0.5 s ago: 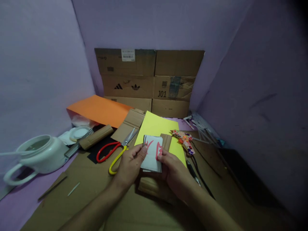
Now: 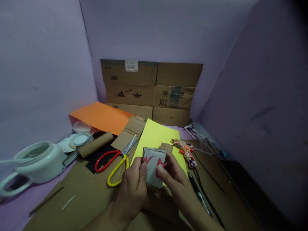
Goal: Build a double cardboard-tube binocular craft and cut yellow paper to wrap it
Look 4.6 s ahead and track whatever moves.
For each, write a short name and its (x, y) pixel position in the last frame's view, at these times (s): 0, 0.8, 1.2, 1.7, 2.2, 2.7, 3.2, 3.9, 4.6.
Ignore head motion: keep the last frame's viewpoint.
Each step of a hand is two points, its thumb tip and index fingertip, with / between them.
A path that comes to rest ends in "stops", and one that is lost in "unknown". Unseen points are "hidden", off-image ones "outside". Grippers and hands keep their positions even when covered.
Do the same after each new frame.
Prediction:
folded white cardboard with red print: (154, 167) (160, 170) (161, 171) (161, 170) (156, 166) (156, 168) (150, 163) (129, 148) (142, 158)
short brown cardboard tube: (167, 150) (167, 150) (167, 150) (167, 150) (167, 150) (167, 150) (167, 150) (164, 156) (162, 160)
left hand: (146, 162)/(148, 171) (150, 167)/(152, 175) (151, 168)/(152, 175) (152, 168)/(153, 175) (150, 161)/(149, 170) (154, 158)/(151, 168) (147, 156)/(145, 162) (127, 143)/(127, 144) (142, 153)/(139, 155)
right hand: (157, 166)/(156, 150) (161, 166)/(162, 155) (162, 165)/(162, 156) (162, 164)/(162, 155) (155, 173)/(153, 165) (156, 174)/(152, 166) (158, 167)/(156, 164) (162, 150)/(168, 146) (161, 157)/(163, 154)

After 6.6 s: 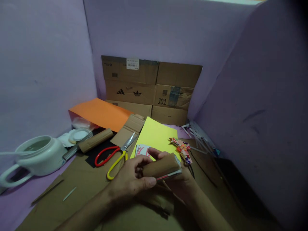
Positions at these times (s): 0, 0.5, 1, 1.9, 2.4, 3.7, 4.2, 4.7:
short brown cardboard tube: (162, 168) (154, 160) (151, 154) (164, 154) (171, 150) (172, 153) stops
red and yellow handled scissors: (117, 153) (117, 153) (117, 153) (121, 154) (120, 152) (138, 169) stops
left hand: (157, 182)/(156, 164) (151, 169)/(145, 160) (149, 163)/(147, 151) (123, 161)/(124, 151) (118, 157)/(119, 146) (136, 174)/(145, 159) unknown
right hand: (165, 173)/(159, 156) (160, 159)/(156, 146) (155, 168)/(154, 150) (166, 152)/(163, 148) (172, 147)/(172, 144) (170, 152)/(172, 145) stops

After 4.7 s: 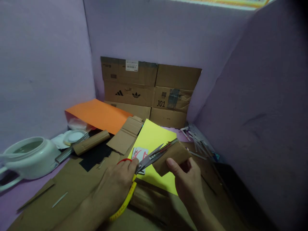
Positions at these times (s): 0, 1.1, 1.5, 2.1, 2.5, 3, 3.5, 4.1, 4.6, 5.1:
short brown cardboard tube: (170, 158) (166, 161) (162, 163) (159, 165) (158, 165) (168, 156) (158, 163) (141, 156) (139, 159) (135, 163)
red and yellow handled scissors: (133, 173) (134, 175) (134, 176) (134, 176) (135, 177) (110, 157) (108, 160) stops
colorful patterned hot glue gun: (187, 151) (187, 151) (187, 151) (187, 151) (187, 151) (187, 151) (187, 151) (180, 151) (176, 153) (160, 167)
left hand: (132, 169)/(138, 161) (130, 176)/(140, 165) (130, 178)/(139, 167) (128, 180)/(139, 163) (130, 189)/(144, 171) (113, 155)/(111, 153) (148, 172)/(143, 151) (136, 164)/(132, 151) (138, 167)/(134, 153) (142, 165)/(139, 154)
right hand: (168, 158)/(170, 151) (162, 162)/(165, 153) (159, 164)/(161, 156) (155, 168)/(159, 159) (155, 165)/(158, 156) (169, 157)/(170, 150) (162, 169)/(161, 156) (177, 155)/(183, 160) (176, 167)/(173, 168) (162, 182)/(158, 169)

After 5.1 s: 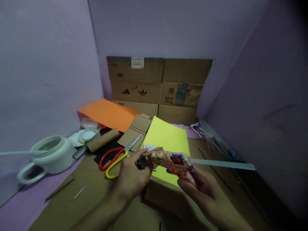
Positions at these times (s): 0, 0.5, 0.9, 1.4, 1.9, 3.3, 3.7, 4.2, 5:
short brown cardboard tube: (147, 160) (146, 161) (146, 162) (147, 161) (149, 158) (153, 154) (153, 156) (161, 164) (168, 172)
colorful patterned hot glue gun: (174, 164) (176, 164) (176, 165) (179, 164) (185, 160) (191, 154) (195, 145) (187, 143) (188, 145)
left hand: (155, 162)/(150, 150) (155, 164)/(152, 150) (157, 164)/(153, 151) (156, 167)/(152, 153) (154, 164)/(151, 150) (153, 162)/(148, 149) (153, 164)/(149, 150) (156, 169)/(152, 155) (163, 179)/(159, 171)
right hand: (177, 178)/(171, 166) (179, 178)/(170, 166) (180, 179)/(174, 176) (181, 178)/(175, 170) (185, 173)/(181, 170) (190, 166)/(185, 158) (192, 153)/(192, 152) (189, 149)/(191, 141) (171, 178)/(173, 169)

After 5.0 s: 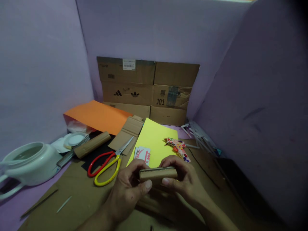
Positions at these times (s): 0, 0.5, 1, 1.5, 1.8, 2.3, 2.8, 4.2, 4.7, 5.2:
short brown cardboard tube: (158, 175) (158, 176) (158, 176) (158, 176) (158, 175) (158, 176) (158, 176) (159, 168) (162, 167) (185, 149)
left hand: (153, 183)/(149, 175) (153, 182)/(151, 173) (152, 183)/(151, 174) (151, 183)/(149, 172) (151, 182)/(148, 172) (150, 184)/(146, 172) (149, 184)/(147, 173) (155, 181)/(148, 171) (157, 186)/(152, 164) (129, 157)/(120, 172)
right hand: (162, 181)/(163, 171) (162, 182)/(164, 172) (162, 183)/(166, 173) (162, 183)/(168, 171) (161, 184)/(168, 172) (161, 185)/(168, 174) (161, 185)/(168, 174) (163, 174)/(165, 154) (165, 168)/(166, 151) (187, 145)/(185, 143)

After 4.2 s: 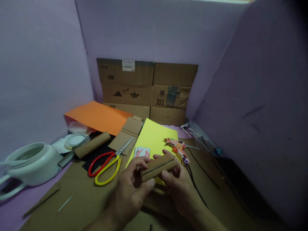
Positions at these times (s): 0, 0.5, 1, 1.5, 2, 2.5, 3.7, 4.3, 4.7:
folded white cardboard with red print: (141, 155) (141, 155) (141, 155) (144, 157) (143, 153) (70, 175) (61, 181) stops
short brown cardboard tube: (158, 167) (161, 166) (184, 149) (180, 152) (179, 154) (177, 156) (176, 156) (173, 159) (174, 160)
short brown cardboard tube: (157, 201) (157, 201) (157, 201) (157, 201) (157, 201) (157, 201) (157, 201) (157, 209) (140, 179)
left hand: (154, 180)/(148, 170) (156, 185)/(152, 164) (129, 156)/(120, 171) (145, 160)/(140, 153) (139, 159)/(138, 148) (67, 176)/(63, 173) (127, 224)/(141, 197) (147, 222)/(161, 200) (147, 194)/(145, 175)
right hand: (162, 173)/(164, 153) (164, 167)/(165, 151) (186, 145)/(184, 142) (181, 148)/(177, 142) (179, 150)/(175, 142) (176, 152)/(174, 144) (177, 153)/(171, 147) (173, 159)/(172, 144) (173, 164)/(171, 147)

